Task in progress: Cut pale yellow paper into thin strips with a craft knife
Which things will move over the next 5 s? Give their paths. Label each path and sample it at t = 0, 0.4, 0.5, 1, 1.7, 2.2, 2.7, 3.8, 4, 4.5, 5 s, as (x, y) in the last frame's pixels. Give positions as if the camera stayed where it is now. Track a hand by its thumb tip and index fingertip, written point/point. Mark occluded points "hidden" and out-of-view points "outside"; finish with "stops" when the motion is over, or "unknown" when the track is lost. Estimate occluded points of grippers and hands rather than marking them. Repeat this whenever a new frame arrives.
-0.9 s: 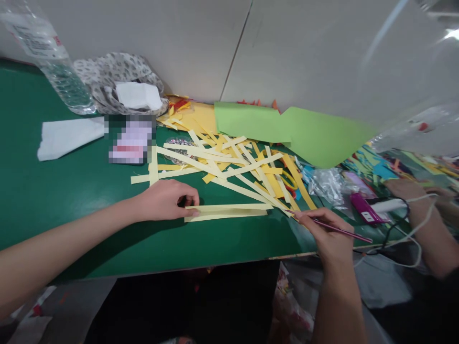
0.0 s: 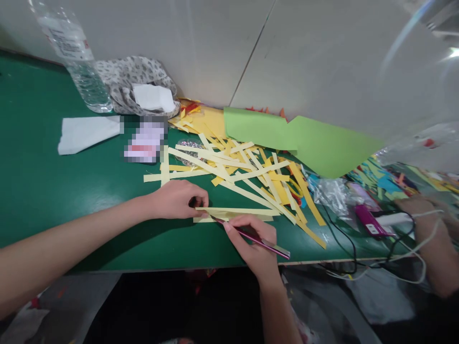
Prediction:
magenta craft knife: (251, 238) (257, 233) (262, 230) (283, 228) (316, 233) (323, 241) (245, 222) (244, 223) (246, 224) (244, 225) (248, 227)
long pale yellow paper piece: (234, 213) (234, 213) (233, 213) (233, 214) (237, 215) (242, 170) (227, 179) (203, 169) (204, 169) (203, 170) (201, 165)
left hand: (207, 214)/(201, 212) (207, 214)/(201, 212) (207, 214)/(201, 212) (208, 214)/(200, 211) (209, 215)/(200, 212) (213, 189)/(200, 190) (218, 201)/(212, 200) (215, 203)/(212, 190) (216, 203)/(212, 190) stops
right hand: (227, 223)/(231, 229) (232, 220)/(237, 226) (236, 219)/(241, 225) (258, 218)/(262, 223) (288, 220)/(292, 223) (304, 211)/(287, 210) (218, 198)/(234, 196) (219, 203)/(234, 203) (221, 200)/(236, 204) (218, 203)/(234, 204) (222, 201)/(237, 206)

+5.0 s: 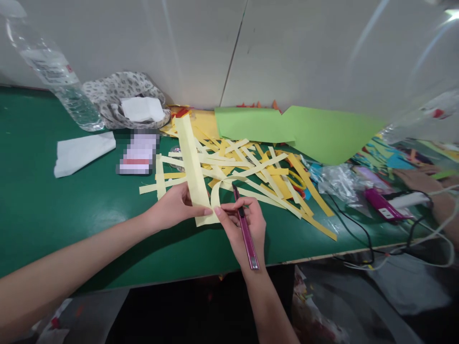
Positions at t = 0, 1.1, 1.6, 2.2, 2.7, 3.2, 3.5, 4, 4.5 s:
magenta craft knife: (246, 229) (260, 222) (321, 199) (265, 211) (291, 244) (267, 222) (245, 241) (261, 261) (233, 240)
long pale yellow paper piece: (192, 171) (188, 171) (206, 177) (224, 201) (222, 203) (221, 210) (218, 211) (230, 218) (227, 219)
thin pale yellow paper strip: hidden (240, 188) (295, 174) (296, 245) (282, 207) (275, 207) stops
left hand: (214, 211)/(207, 197) (210, 204)/(204, 188) (200, 180)/(202, 193) (205, 213)/(206, 195) (204, 208)/(202, 198) (206, 216)/(206, 200) (207, 218)/(207, 203) (207, 214)/(206, 212) (206, 213)/(209, 215)
right hand: (216, 205)/(233, 208) (235, 201)/(249, 201) (292, 184)/(316, 180) (241, 198)/(256, 190) (278, 225)/(286, 231) (254, 208)/(255, 202) (232, 220)/(227, 217) (247, 241)/(242, 228) (230, 220)/(220, 210)

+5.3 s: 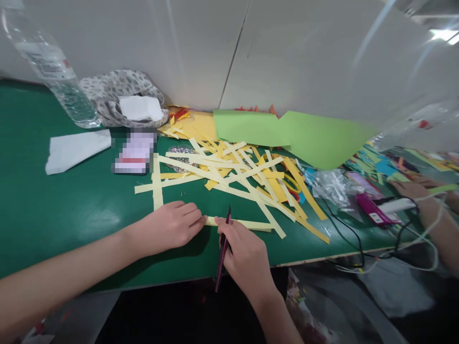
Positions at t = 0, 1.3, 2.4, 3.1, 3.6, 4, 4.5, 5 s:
magenta craft knife: (223, 250) (270, 258) (290, 266) (247, 226) (234, 220) (235, 220) (264, 221) (294, 219)
long pale yellow paper piece: (235, 225) (228, 222) (224, 217) (219, 218) (223, 219) (222, 219) (224, 218) (226, 215)
left hand: (196, 223)/(202, 220) (199, 238)/(206, 221) (191, 215)/(198, 207) (188, 210)/(193, 209) (187, 209)/(191, 213) (188, 210)/(192, 214) (190, 211)/(191, 213) (192, 212)/(191, 212)
right hand: (226, 231)/(212, 222) (253, 245)/(258, 237) (274, 236)/(261, 220) (230, 218)/(231, 214) (216, 215)/(213, 217) (216, 216)/(214, 216) (242, 217)/(242, 216) (273, 215)/(274, 215)

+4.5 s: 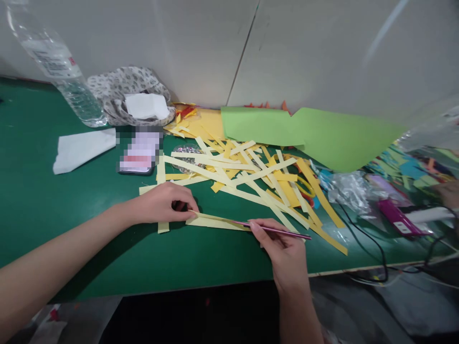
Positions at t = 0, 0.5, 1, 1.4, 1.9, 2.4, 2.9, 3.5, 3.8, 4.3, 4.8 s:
magenta craft knife: (276, 230) (309, 229) (332, 232) (357, 240) (244, 228) (276, 220) (310, 224) (337, 239) (237, 226) (252, 225) (295, 224)
right hand: (251, 224)/(251, 224) (285, 223)/(287, 223) (307, 224)/(310, 224) (323, 225)/(328, 227) (224, 223)/(222, 225) (255, 217)/(255, 218) (292, 218)/(293, 218) (300, 223)/(301, 223) (219, 223)/(217, 225) (233, 220)/(233, 222) (275, 219)/(274, 218)

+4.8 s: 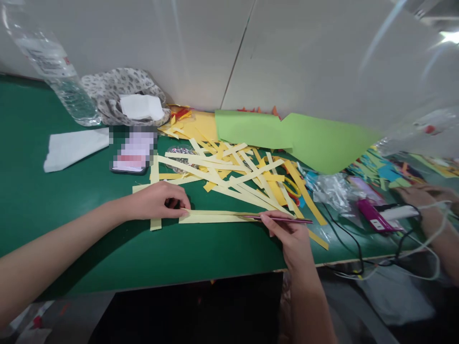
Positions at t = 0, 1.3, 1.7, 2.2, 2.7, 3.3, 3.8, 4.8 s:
magenta craft knife: (280, 220) (235, 224) (259, 220) (311, 226) (297, 224) (235, 222) (229, 226) (234, 222)
long pale yellow paper piece: (222, 217) (223, 217) (221, 217) (222, 215) (236, 189) (199, 225) (201, 231) (216, 241)
left hand: (189, 214)/(186, 216) (188, 214)/(187, 215) (189, 214)/(186, 216) (188, 214)/(186, 215) (199, 210)/(192, 212) (196, 201)/(199, 183) (189, 179)/(196, 184) (178, 169)/(176, 164)
right hand: (262, 216)/(261, 215) (218, 221)/(216, 222) (241, 216)/(241, 215) (291, 218)/(292, 217) (281, 202)/(275, 201) (206, 212)/(221, 206) (209, 218)/(216, 211) (211, 212)/(222, 209)

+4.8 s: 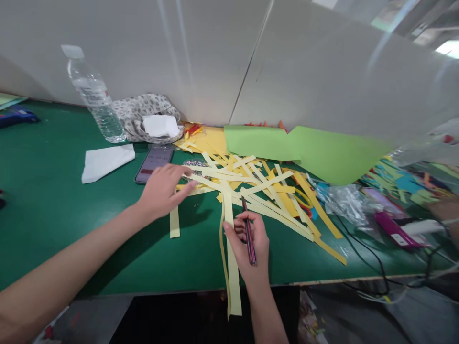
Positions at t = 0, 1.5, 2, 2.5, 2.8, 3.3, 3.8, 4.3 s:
magenta craft knife: (249, 232) (267, 235) (271, 234) (249, 235) (253, 236) (256, 234) (252, 237) (247, 239)
long pale yellow paper piece: (232, 250) (222, 257) (228, 226) (223, 203) (223, 203) (221, 199) (217, 197) (217, 199)
thin pale yellow paper strip: hidden hidden hidden (234, 212) (233, 211) (237, 212) (232, 230) (232, 230)
left hand: (197, 182)/(193, 177) (219, 221)/(216, 223) (218, 233)/(219, 230) (220, 225)/(210, 215) (220, 228)/(210, 217) (220, 220)/(209, 209) (218, 220)/(207, 203) (217, 222)/(207, 205)
right hand: (226, 222)/(236, 220) (243, 218)/(258, 221) (246, 219)/(262, 218) (223, 226)/(237, 223) (226, 226)/(243, 223) (229, 223)/(246, 221) (228, 224)/(243, 223) (223, 226)/(237, 226)

